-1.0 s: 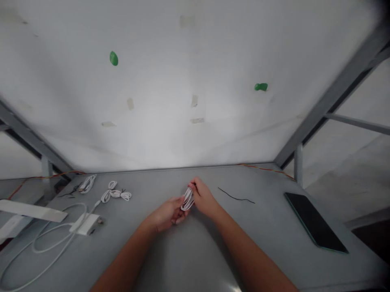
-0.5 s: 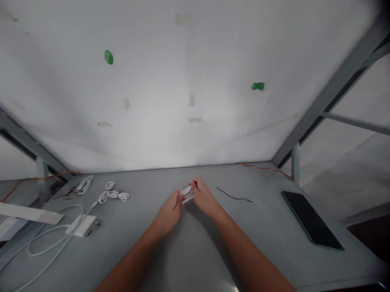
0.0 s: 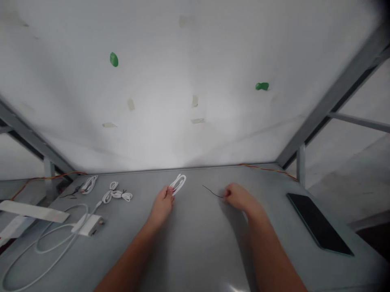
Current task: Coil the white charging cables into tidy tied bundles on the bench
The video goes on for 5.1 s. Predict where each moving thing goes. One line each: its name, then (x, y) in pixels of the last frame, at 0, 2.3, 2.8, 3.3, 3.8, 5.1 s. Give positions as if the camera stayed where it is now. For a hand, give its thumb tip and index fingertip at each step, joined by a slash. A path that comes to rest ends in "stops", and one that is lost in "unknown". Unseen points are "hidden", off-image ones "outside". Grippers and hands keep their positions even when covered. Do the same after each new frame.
coiled white charging cable: (178, 184) (184, 191) (181, 195) (180, 192) (186, 192) (185, 187)
black twist tie: (219, 196) hidden hidden (181, 192) (189, 189) (191, 187)
left hand: (174, 184)/(174, 194) (182, 195)/(186, 194) (180, 191)/(183, 195) (183, 192)/(184, 194) (182, 196)/(183, 198) (172, 192)/(171, 183)
right hand: (226, 200)/(227, 200) (188, 193)/(180, 196) (184, 193)/(179, 199) (185, 192)/(181, 196) (190, 190)/(190, 193) (198, 189)/(197, 179)

